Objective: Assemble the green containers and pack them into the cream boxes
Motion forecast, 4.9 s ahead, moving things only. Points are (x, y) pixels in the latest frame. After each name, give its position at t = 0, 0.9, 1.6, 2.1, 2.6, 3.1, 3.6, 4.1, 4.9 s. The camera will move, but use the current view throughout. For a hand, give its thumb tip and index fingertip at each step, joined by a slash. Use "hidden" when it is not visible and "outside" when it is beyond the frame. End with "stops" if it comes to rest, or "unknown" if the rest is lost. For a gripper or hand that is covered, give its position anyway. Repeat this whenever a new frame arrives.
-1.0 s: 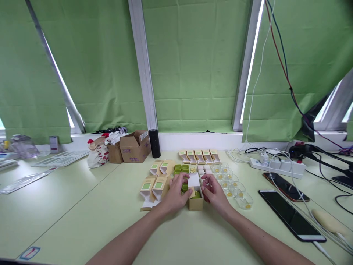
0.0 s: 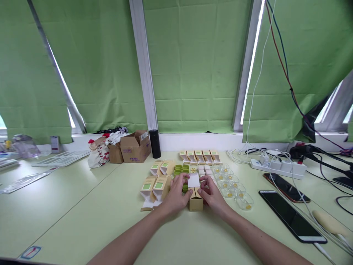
left hand: (192, 191)/(190, 180) (191, 190)/(191, 187) (187, 190)/(189, 189) (191, 198)/(192, 198) (190, 199)/(191, 200) (188, 199)/(188, 201) (189, 200)/(188, 203) (184, 188)/(191, 186) (186, 190)/(195, 187)
right hand: (197, 188)/(200, 183) (197, 188)/(199, 182) (201, 192)/(201, 192) (201, 196)/(201, 197) (202, 198)/(202, 199) (204, 199)/(203, 201) (204, 200)/(205, 204) (206, 201)/(201, 196) (207, 201)/(198, 188)

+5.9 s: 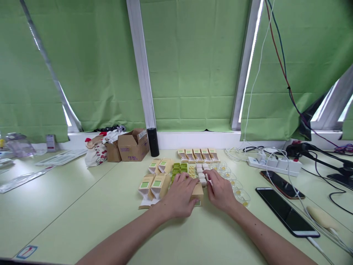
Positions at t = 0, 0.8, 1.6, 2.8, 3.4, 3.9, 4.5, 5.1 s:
small cream cardboard box: (197, 194) (173, 147) (174, 153) stops
green plastic container: hidden (175, 194) (175, 194) (175, 194) (175, 194) (176, 195) (180, 197) (187, 193)
left hand: (198, 201)/(201, 185) (173, 150)/(175, 142) (176, 153)/(174, 149) (178, 156)/(176, 152) (175, 165)/(179, 166) (172, 198)/(170, 200) (174, 202)/(174, 207) (183, 200)/(183, 205)
right hand: (211, 183)/(204, 175) (209, 184)/(202, 176) (206, 188)/(198, 179) (203, 191)/(195, 182) (198, 202)/(195, 205) (197, 204)/(194, 207) (194, 205)/(190, 197) (192, 200)/(188, 185)

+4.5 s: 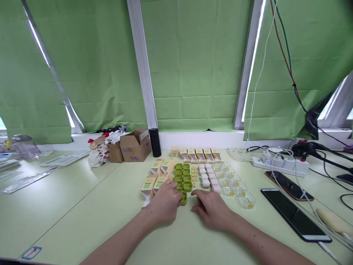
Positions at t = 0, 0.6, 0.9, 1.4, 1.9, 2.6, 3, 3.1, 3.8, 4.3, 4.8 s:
green plastic container: (183, 198) (190, 195) (194, 188) (197, 183) (198, 184) (198, 183) (197, 183) (198, 183) (197, 188) (187, 178) (189, 180)
left hand: (177, 204)/(177, 209) (185, 201)/(186, 207) (182, 192)/(188, 190) (191, 191)/(196, 176) (189, 188)/(194, 177) (195, 188)/(194, 177) (195, 187)/(196, 180) (194, 185)/(195, 180) (189, 192)/(201, 182) (188, 184)/(185, 171) (192, 187)/(186, 174)
right hand: (197, 207)/(193, 198) (195, 202)/(191, 186) (200, 194)/(198, 177) (203, 190)/(203, 175) (203, 188)/(203, 176) (201, 189)/(200, 177) (201, 190)/(199, 177) (201, 190)/(199, 177) (199, 190)/(196, 181) (202, 194)/(193, 190) (198, 196)/(194, 194)

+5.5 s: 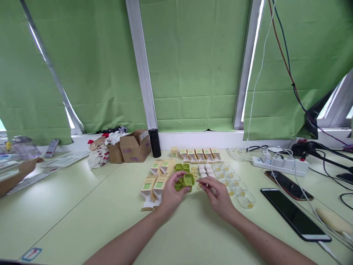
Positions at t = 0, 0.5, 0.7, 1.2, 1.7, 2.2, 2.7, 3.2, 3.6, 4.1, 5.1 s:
green plastic container: (189, 180) (192, 182) (192, 182) (192, 182) (193, 183) (193, 186) (194, 188) (194, 188) (196, 186) (198, 184) (196, 187)
small yellow plastic key: (199, 182) (202, 179) (203, 179) (198, 178) (197, 182) (195, 184) hidden hidden hidden (192, 183) (191, 186)
left hand: (190, 187)/(186, 174) (191, 190)/(190, 177) (191, 191)/(190, 177) (192, 190)/(190, 177) (192, 191)/(191, 178) (193, 194)/(195, 180) (194, 195)/(197, 181) (193, 194)/(197, 179) (196, 192)/(196, 177) (191, 185)/(191, 184) (192, 184)/(190, 188)
right hand: (203, 185)/(197, 184) (205, 178)/(203, 183) (206, 176)/(207, 186) (200, 180)/(199, 177) (199, 183)/(196, 182) (200, 186)/(196, 188) (200, 187)/(197, 191) (201, 189)/(196, 189) (201, 194)/(195, 178) stops

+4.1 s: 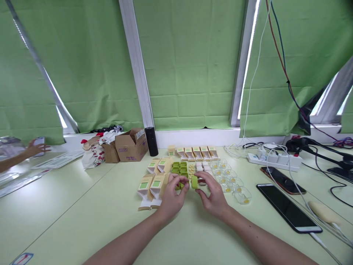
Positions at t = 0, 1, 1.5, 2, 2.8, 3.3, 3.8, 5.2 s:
left hand: (188, 183)/(188, 182) (189, 182)/(187, 187) (189, 182)/(187, 187) (190, 182)/(187, 187) (185, 182)/(185, 175) (190, 190)/(191, 177) stops
right hand: (199, 189)/(195, 176) (199, 190)/(193, 178) (198, 189)/(193, 178) (198, 190)/(193, 178) (200, 188)/(194, 174) (199, 191)/(193, 185) (199, 189)/(191, 185) (199, 188)/(190, 182)

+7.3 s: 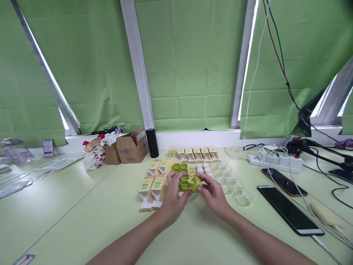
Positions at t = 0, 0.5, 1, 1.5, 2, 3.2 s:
green plastic container: (195, 184) (189, 178) (185, 176) (184, 177) (185, 178) (185, 179)
small white plastic insert: hidden hidden (211, 183) (207, 184) (201, 178) (200, 176)
left hand: (191, 188)/(189, 177) (190, 185)/(187, 174) (182, 178)/(183, 170) (181, 178)/(183, 172) (182, 178)/(184, 172) (185, 178)/(184, 173)
right hand: (197, 186)/(195, 177) (210, 173)/(206, 169) (215, 189)/(213, 184) (208, 186)/(208, 183) (204, 177)/(201, 176) (201, 181)/(200, 174)

